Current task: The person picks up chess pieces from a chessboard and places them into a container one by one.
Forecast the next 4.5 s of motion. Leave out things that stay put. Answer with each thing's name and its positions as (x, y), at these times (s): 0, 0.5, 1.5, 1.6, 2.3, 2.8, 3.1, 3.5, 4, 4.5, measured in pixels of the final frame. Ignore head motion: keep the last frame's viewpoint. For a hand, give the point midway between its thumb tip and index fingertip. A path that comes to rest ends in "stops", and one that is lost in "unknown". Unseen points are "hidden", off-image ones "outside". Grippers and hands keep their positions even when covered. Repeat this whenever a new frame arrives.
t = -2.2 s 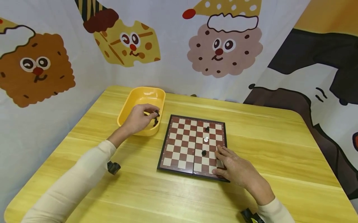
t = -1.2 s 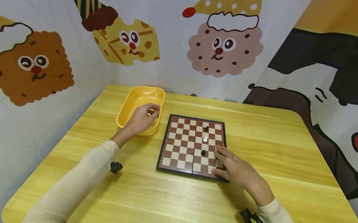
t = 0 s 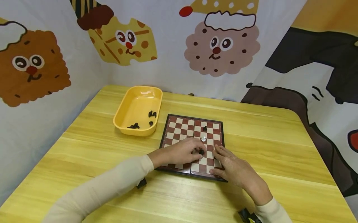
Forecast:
black chess piece: (201, 152) (199, 141) (189, 132) (187, 130) (172, 120) (160, 115) (154, 113) stops
left hand: (206, 155) (203, 141) (192, 130) (190, 129) (175, 119) (162, 111) (156, 109) (155, 109) (160, 109) (177, 112)

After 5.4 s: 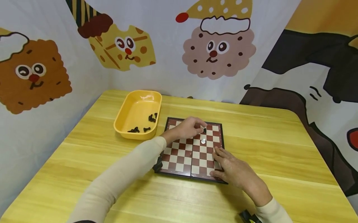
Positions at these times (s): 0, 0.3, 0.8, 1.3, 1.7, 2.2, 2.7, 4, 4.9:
black chess piece: (205, 131) (203, 129) (204, 128) (200, 124) (199, 118) (177, 132) (178, 131) (158, 116) (141, 115)
left hand: (207, 128) (208, 130) (208, 127) (205, 122) (203, 116) (184, 115) (182, 129) (162, 111) (166, 116)

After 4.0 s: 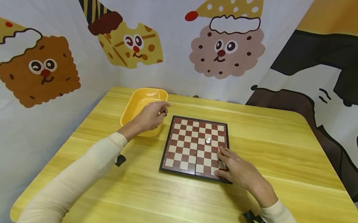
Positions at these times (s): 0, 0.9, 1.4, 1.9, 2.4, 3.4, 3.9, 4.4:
black chess piece: (165, 114) (148, 113) (138, 112) stops
white chess piece: (208, 141) (208, 141) (208, 141) (208, 141) (209, 140) (203, 132) (197, 125) (183, 112)
left hand: (168, 109) (173, 114) (193, 125) (206, 133) (213, 140) (206, 131) (200, 123) (186, 111)

